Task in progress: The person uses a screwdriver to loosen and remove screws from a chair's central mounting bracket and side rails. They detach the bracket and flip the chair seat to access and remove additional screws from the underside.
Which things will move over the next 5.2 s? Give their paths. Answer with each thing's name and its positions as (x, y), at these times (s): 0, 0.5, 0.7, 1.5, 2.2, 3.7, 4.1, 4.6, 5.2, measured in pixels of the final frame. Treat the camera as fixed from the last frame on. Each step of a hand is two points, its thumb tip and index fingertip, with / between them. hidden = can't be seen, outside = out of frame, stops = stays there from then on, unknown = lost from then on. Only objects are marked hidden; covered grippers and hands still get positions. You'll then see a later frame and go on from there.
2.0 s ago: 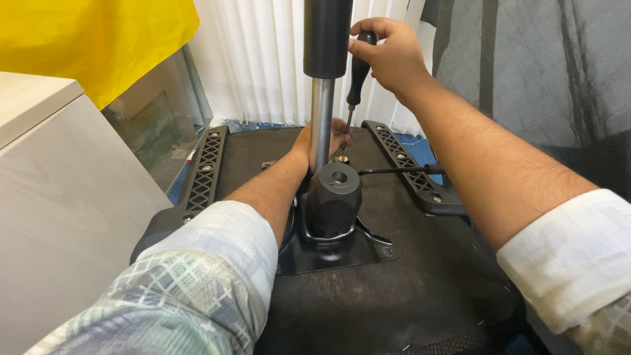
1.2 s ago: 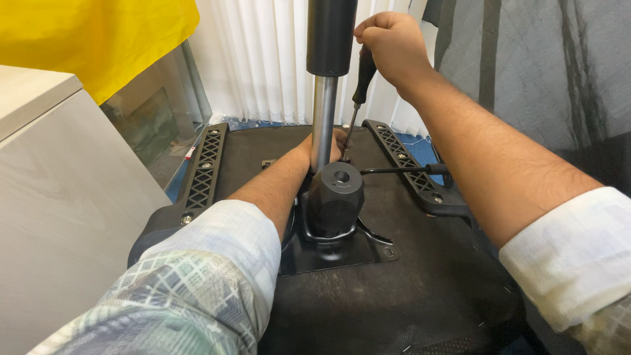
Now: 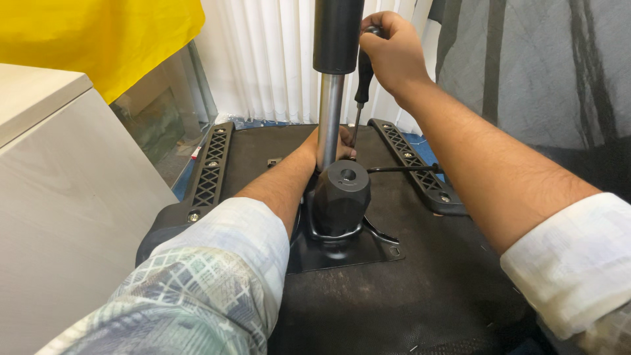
black-handled flathead screwdriver: (362, 91) (405, 81) (409, 134) hidden hidden (382, 88) (377, 88) (366, 88) (366, 89)
left hand: (353, 154)/(351, 147) (344, 151)/(349, 147) (338, 146)/(347, 147) (342, 147)/(345, 138) (343, 148)/(347, 144) (348, 151)/(351, 146) (349, 150)/(350, 143) (348, 149)/(353, 143) (345, 146)/(356, 140)
right hand: (356, 39)/(358, 30) (384, 14)/(391, 22) (353, 104)/(358, 106) (349, 145)/(367, 151) (351, 148)/(367, 154) (390, 39)/(405, 27) (386, 39)/(399, 23) (366, 43)/(371, 26) (370, 45)/(371, 25)

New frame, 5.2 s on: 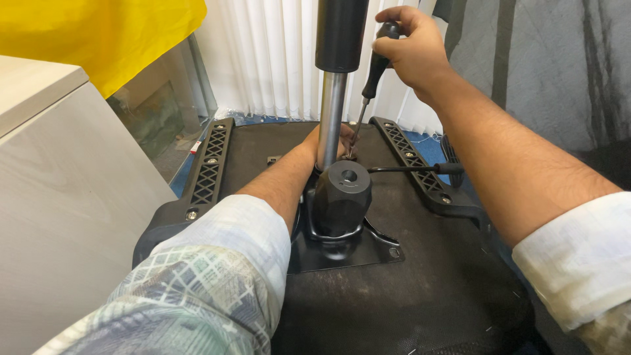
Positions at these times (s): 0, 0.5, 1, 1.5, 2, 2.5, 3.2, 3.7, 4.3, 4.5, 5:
black-handled flathead screwdriver: (371, 87) (368, 87) (372, 86) (365, 89) (362, 88) (374, 72) (407, 156) (411, 163) (404, 159) (406, 159) (426, 167)
small silver screw with washer: (351, 151) (353, 152) (351, 152) (350, 154) (348, 152) (344, 149) (353, 136) (352, 137) (348, 127) (351, 128) (340, 126)
left hand: (347, 145)/(359, 138) (339, 151)/(352, 142) (342, 158)/(353, 153) (342, 160)/(351, 155) (341, 160)/(348, 153) (341, 156)/(345, 150) (351, 137)/(352, 133) (342, 121)/(350, 124) (349, 138)/(356, 114) (350, 138)/(352, 122) (319, 142)/(322, 135)
right hand: (375, 42)/(377, 21) (366, 43)/(366, 24) (372, 46)/(377, 22) (361, 45)/(370, 27) (362, 53)/(369, 28) (397, 21)/outside (359, 135)/(362, 137) (357, 142)/(358, 144) (352, 134)/(358, 136) (356, 128)/(360, 132) (365, 124)/(364, 132)

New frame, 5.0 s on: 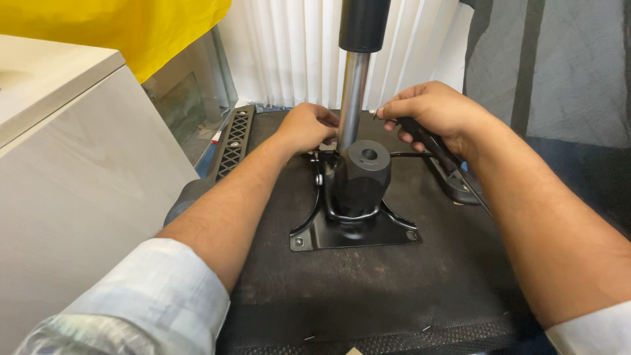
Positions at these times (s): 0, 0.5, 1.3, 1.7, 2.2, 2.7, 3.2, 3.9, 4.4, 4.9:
black-handled flathead screwdriver: (444, 156) (413, 169) (294, 195) (246, 194) (241, 197) (246, 198) (268, 193) (295, 166) (307, 122) (427, 115)
small silver screw with washer: (357, 114) (337, 106) (198, 128) (137, 109) (37, 89) hidden hidden hidden hidden hidden
left hand: (335, 131)/(338, 125) (335, 117)/(338, 97) (190, 124)/(193, 118) (141, 119)/(150, 121) (27, 101)/(28, 90) (7, 110)/(10, 108) outside/(1, 107) (270, 130)/(293, 151) (311, 139)/(324, 161) (331, 135)/(320, 144)
right hand: (383, 113)/(381, 121) (341, 102)/(344, 109) (207, 138)/(206, 131) (153, 135)/(160, 128) (138, 142)/(151, 143) (146, 136)/(159, 141) (177, 125)/(187, 133) (298, 86)/(282, 74) (304, 106)/(298, 116) (423, 70)/(401, 89)

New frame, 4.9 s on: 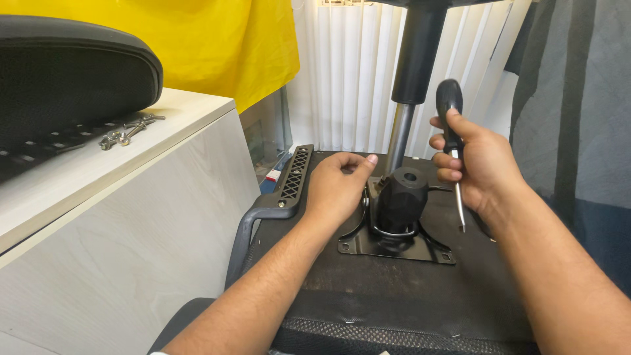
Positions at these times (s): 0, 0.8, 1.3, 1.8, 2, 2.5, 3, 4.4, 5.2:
black-handled flathead screwdriver: (454, 146) (458, 168) (379, 176) (328, 182) (320, 213) (383, 182) (477, 176) (444, 175) (427, 167)
black chair mounting bracket with gas cylinder and base: (396, 212) (396, 212) (396, 212) (396, 212) (396, 212) (396, 212) (396, 212) (390, 171) (376, 125)
left hand: (373, 159)/(362, 168) (379, 143)/(374, 152) (377, 128)/(381, 156) (320, 193)/(314, 185) (323, 197)/(317, 192) (383, 146)/(353, 113) (389, 159)/(369, 144) (386, 147)/(393, 156) (393, 126)/(393, 131)
right hand: (450, 111)/(432, 125) (452, 148)/(447, 137) (386, 171)/(393, 141) (410, 204)/(403, 185) (420, 222)/(402, 191) (398, 167)/(397, 148) (466, 151)/(462, 167) (438, 181)/(449, 148) (397, 177)/(409, 155)

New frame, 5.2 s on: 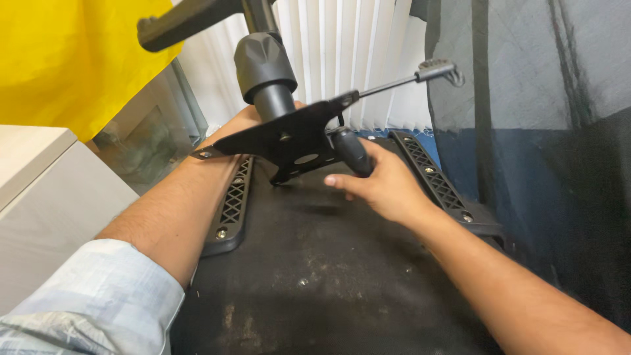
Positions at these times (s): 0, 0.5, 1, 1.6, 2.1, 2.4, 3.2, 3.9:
black-handled flathead screwdriver: (360, 162) (308, 147) (293, 200) (287, 191) (272, 174) (266, 173) (267, 170) (268, 167)
black chair mounting bracket with gas cylinder and base: (286, 133) (257, 136) (232, 146) (212, 129) (209, 138) (202, 143) (185, 179) (175, 187)
black chair seat with armrests: (340, 247) (340, 247) (340, 247) (340, 247) (354, 220) (349, 214) (345, 199) (342, 193)
left hand: (318, 110)/(320, 115) (248, 130)/(255, 131) (232, 151)/(238, 145) (223, 146)/(226, 138) (209, 162)/(220, 152) (205, 165)/(216, 155) (186, 202)/(196, 190) (186, 200)/(193, 191)
right hand: (328, 182)/(339, 147) (287, 180)/(313, 121) (290, 209)/(283, 155) (285, 202)/(278, 182) (264, 183)/(267, 169) (261, 182)/(262, 170) (261, 178)/(261, 163) (262, 175)/(261, 160)

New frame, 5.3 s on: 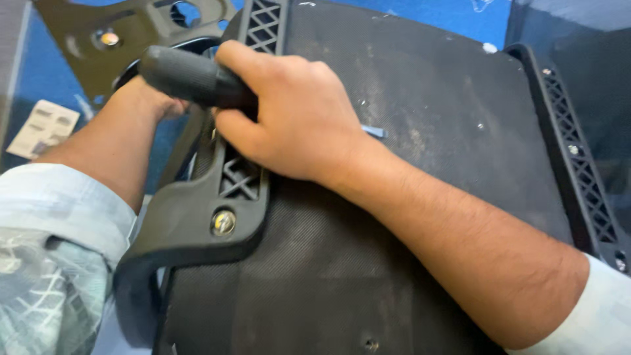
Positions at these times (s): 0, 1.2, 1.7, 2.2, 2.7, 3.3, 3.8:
black-handled flathead screwdriver: (242, 93) (282, 77) (416, 83) (513, 80) (552, 65) (547, 117) (549, 117)
black chair mounting bracket with gas cylinder and base: (143, 33) (71, 9) stops
black chair seat with armrests: (389, 197) (372, 205) (373, 220) (347, 189) (343, 171) (351, 172) (350, 179)
left hand: (184, 55)/(193, 56) (223, 87)/(153, 9) (205, 184)/(87, 96) (169, 191)/(101, 149) (164, 25)/(178, 74) (193, 18)/(212, 63) (167, 15)/(196, 59)
right hand: (221, 112)/(224, 73) (263, 106)/(292, 76) (397, 107)/(414, 93) (496, 111)/(526, 68) (530, 89)/(545, 98) (532, 86)/(512, 109) (525, 89)/(506, 117)

